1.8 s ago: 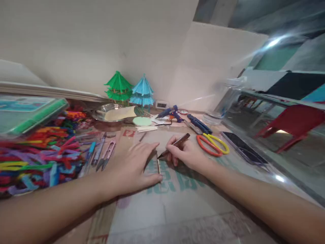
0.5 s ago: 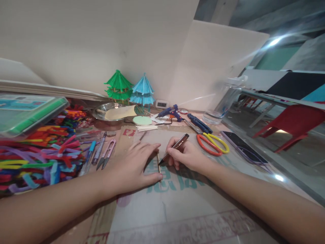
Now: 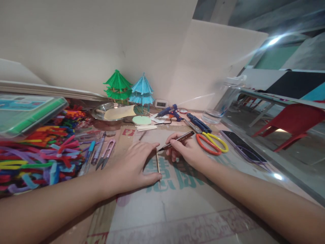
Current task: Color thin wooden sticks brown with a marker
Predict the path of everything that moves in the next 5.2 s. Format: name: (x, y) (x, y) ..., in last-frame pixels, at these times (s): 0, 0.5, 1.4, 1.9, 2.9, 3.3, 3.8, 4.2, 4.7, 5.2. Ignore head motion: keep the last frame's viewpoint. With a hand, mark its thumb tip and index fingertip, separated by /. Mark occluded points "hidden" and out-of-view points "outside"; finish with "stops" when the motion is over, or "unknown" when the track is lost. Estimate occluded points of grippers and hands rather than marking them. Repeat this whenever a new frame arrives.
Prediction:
brown marker: (176, 142) (173, 141) (174, 145) (174, 146) (174, 146) (174, 150) (174, 151) (174, 151) (174, 152) (174, 155)
left hand: (158, 175)/(159, 149) (158, 175)/(159, 148) (158, 175)/(160, 150) (158, 175)/(158, 152) (156, 167)/(158, 158) (151, 163)/(157, 160) stops
right hand: (166, 141)/(168, 144) (163, 143)/(167, 144) (162, 147)/(167, 148) (162, 149)/(167, 150) (162, 148)/(167, 150) (161, 155)/(168, 155) (162, 157)/(168, 156) (161, 156)/(167, 156) (161, 156)/(167, 157) (161, 161)/(168, 161)

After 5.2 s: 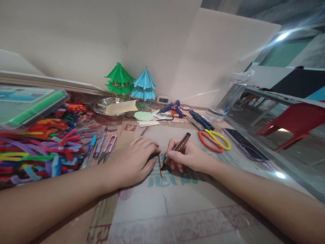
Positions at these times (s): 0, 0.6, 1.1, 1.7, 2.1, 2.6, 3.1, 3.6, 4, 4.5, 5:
right hand: (163, 156)/(170, 156) (164, 159)/(170, 160) (163, 158)/(170, 158) (163, 154)/(169, 154) (163, 154)/(169, 154) (163, 160)/(170, 159) (162, 155)/(168, 155) (162, 154)/(168, 154) (163, 159)/(169, 159) (163, 161)/(169, 161) (164, 147)/(168, 150)

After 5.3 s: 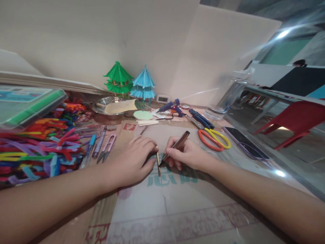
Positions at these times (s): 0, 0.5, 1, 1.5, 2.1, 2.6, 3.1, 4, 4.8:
right hand: (162, 153)/(167, 153) (162, 154)/(168, 154) (162, 152)/(167, 152) (161, 154)/(167, 154) (162, 153)/(168, 153) (162, 158)/(168, 157) (161, 161)/(168, 160) (162, 150)/(167, 150) (161, 151)/(168, 151)

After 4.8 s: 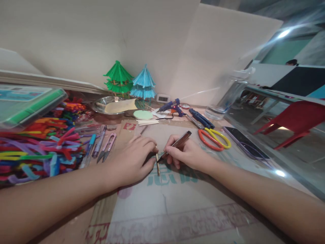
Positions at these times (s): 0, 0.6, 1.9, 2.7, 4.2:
brown marker: (175, 146) (174, 150) (173, 154) (174, 149) (174, 145)
right hand: (162, 151)/(168, 151) (161, 157)/(169, 156) (160, 161)/(167, 160) (161, 154)/(167, 154) (162, 148)/(167, 149)

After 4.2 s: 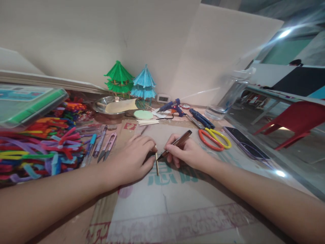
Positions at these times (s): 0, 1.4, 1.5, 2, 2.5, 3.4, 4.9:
brown marker: (175, 145) (174, 150) (174, 153) (174, 153) (174, 155) (177, 144) (177, 146)
right hand: (162, 148)/(167, 149) (161, 155)/(167, 155) (160, 159)/(168, 158) (160, 160)/(167, 159) (161, 161)/(167, 160) (165, 147)/(169, 149) (164, 151)/(169, 150)

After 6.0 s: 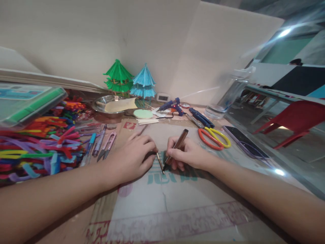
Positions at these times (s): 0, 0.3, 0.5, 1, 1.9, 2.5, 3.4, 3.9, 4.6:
brown marker: (176, 150) (176, 149) (176, 151) (176, 149) (175, 140) (175, 140) (176, 142) stops
left hand: (154, 155)/(156, 155) (154, 155)/(156, 155) (154, 155)/(157, 155) (154, 155)/(156, 155) (151, 155)/(157, 149) (151, 156)/(158, 148) (153, 156)/(157, 154) stops
right hand: (163, 156)/(169, 154) (164, 154)/(170, 153) (163, 156)/(170, 156) (164, 154)/(170, 153) (163, 143)/(168, 145) (163, 142)/(168, 144) (164, 145)/(169, 146) stops

